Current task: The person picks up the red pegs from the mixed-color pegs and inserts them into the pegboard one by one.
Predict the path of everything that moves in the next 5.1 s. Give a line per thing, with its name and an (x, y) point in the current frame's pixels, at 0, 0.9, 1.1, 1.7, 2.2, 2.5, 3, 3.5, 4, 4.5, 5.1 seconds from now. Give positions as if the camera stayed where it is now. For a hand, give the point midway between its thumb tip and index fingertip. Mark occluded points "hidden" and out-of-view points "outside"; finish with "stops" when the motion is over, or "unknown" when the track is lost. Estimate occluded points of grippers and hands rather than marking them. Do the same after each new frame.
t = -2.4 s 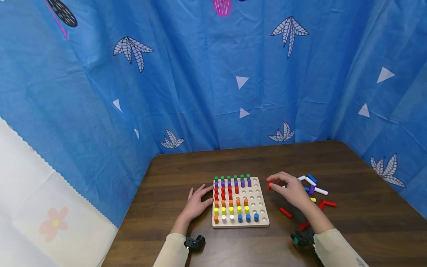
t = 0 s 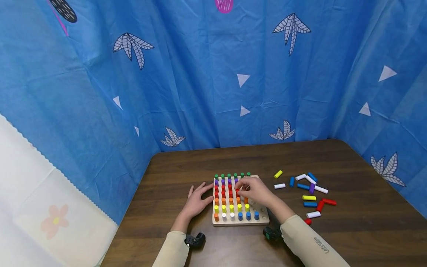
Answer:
right hand: (236, 194) (240, 193) (243, 192) (256, 189) (272, 188) (280, 189) (301, 192) (321, 195) (333, 197) (336, 199) (334, 201)

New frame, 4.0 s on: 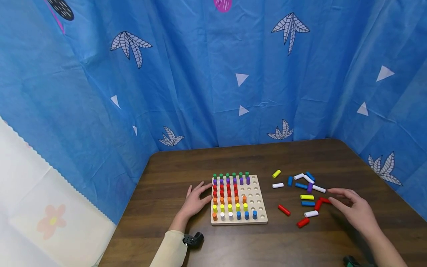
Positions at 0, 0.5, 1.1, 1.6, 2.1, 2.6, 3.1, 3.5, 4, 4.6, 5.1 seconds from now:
red peg: (326, 200) (326, 200) (326, 200) (326, 200) (327, 201) (328, 201) (334, 198) (328, 194) (315, 189) (301, 188) (289, 183)
right hand: (331, 196) (334, 198) (332, 200) (331, 202) (332, 204) (334, 202) (336, 196) (332, 190) (317, 187) (301, 183) (288, 181)

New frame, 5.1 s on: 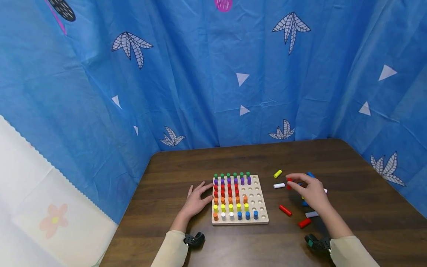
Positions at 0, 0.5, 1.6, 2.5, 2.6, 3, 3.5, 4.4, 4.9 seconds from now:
red peg: (290, 183) (277, 181) (250, 184) (243, 186) stops
right hand: (289, 181) (277, 179) (248, 184) (241, 186) (241, 186) (241, 186) (240, 187) (251, 184) (262, 185)

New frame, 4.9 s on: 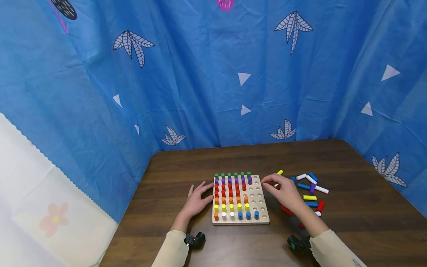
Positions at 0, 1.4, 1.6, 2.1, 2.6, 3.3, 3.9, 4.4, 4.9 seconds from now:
right hand: (263, 185) (311, 196) (318, 196) (327, 199) (327, 202) (323, 205) (322, 206) (323, 205) (327, 204)

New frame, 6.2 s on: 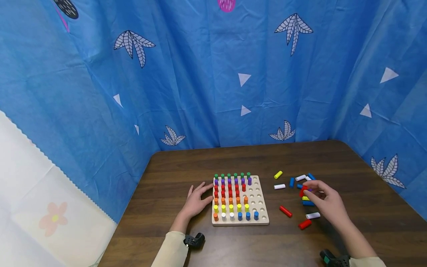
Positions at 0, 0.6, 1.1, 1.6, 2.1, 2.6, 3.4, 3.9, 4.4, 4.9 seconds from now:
red peg: (303, 191) (283, 184) (272, 184) (261, 182) (250, 185) (245, 190) stops
right hand: (306, 188) (284, 183) (273, 182) (261, 182) (250, 185) (244, 190) (243, 192) stops

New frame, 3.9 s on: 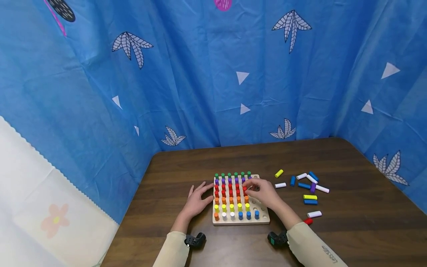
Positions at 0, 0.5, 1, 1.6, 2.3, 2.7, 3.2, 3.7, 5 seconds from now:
right hand: (244, 191) (245, 193) (245, 194) (250, 191) (266, 189) (282, 190) (295, 197) (309, 210) (308, 219)

